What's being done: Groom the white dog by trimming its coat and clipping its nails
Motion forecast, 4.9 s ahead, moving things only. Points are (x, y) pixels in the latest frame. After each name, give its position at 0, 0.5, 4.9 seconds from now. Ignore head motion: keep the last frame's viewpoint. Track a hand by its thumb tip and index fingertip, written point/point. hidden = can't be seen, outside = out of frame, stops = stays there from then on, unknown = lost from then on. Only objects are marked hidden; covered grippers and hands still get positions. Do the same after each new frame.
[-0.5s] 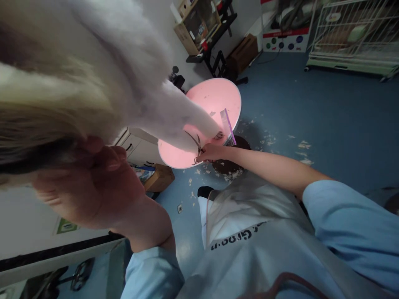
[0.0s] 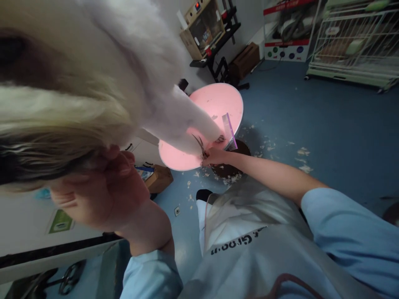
fluffy white dog: (86, 92) (48, 99) (84, 88)
metal grooming scissors: (202, 149) (204, 151) (209, 157)

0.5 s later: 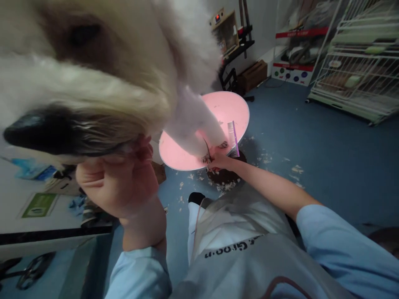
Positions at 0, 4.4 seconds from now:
fluffy white dog: (112, 79) (121, 73)
left hand: (122, 153)/(128, 153) (60, 162)/(110, 156)

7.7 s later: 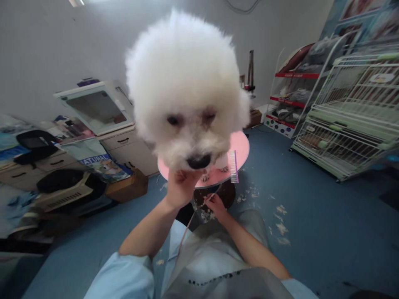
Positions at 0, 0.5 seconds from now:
metal grooming scissors: (213, 195) (244, 166)
right hand: (206, 201)/(209, 198) (238, 174)/(238, 177)

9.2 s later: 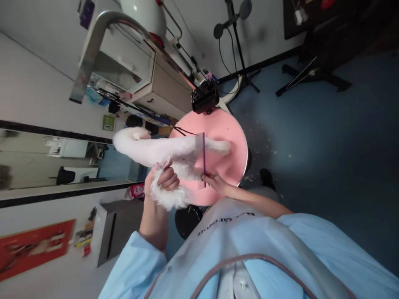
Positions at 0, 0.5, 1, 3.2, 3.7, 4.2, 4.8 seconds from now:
fluffy white dog: (163, 153) (165, 154) (171, 150) (167, 148) (164, 149) (157, 154) (145, 157)
metal grooming scissors: (211, 179) (234, 169) hidden hidden hidden (213, 177) (243, 177)
purple grooming comb: (204, 159) (240, 158) (227, 156) stops
left hand: (160, 160)/(163, 172) (166, 169)/(168, 175) (164, 163)/(167, 170) (156, 156)/(165, 168) (157, 158)/(162, 164) (199, 188)/(201, 191) (198, 172)/(208, 172)
right hand: (203, 176)/(204, 178) (230, 174)/(232, 176) unknown

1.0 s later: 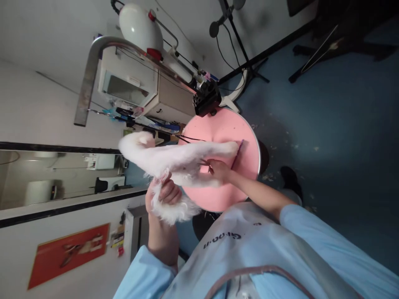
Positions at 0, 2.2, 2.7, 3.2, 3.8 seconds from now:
fluffy white dog: (170, 160) (167, 158) (164, 159) (157, 166) (149, 169)
metal grooming scissors: hidden hidden hidden (220, 183) (252, 183)
left hand: (157, 178)/(162, 185) (153, 170)/(163, 180) (154, 172)/(158, 178) (202, 199)/(205, 201) (201, 181)/(213, 179)

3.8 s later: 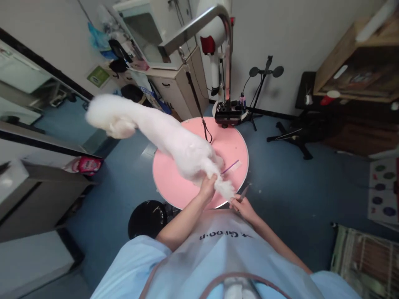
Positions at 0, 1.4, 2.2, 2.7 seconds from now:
fluffy white dog: (167, 137) (192, 131) (194, 133) (168, 134)
metal grooming scissors: (243, 194) (195, 170) (208, 161) (219, 178)
left hand: (215, 175)/(218, 178) (197, 129)/(193, 128) (205, 132)/(199, 131) (199, 151)/(193, 151)
right hand: (230, 198)/(232, 206) (191, 177)/(194, 170) (203, 171)/(203, 165) (223, 178)/(226, 179)

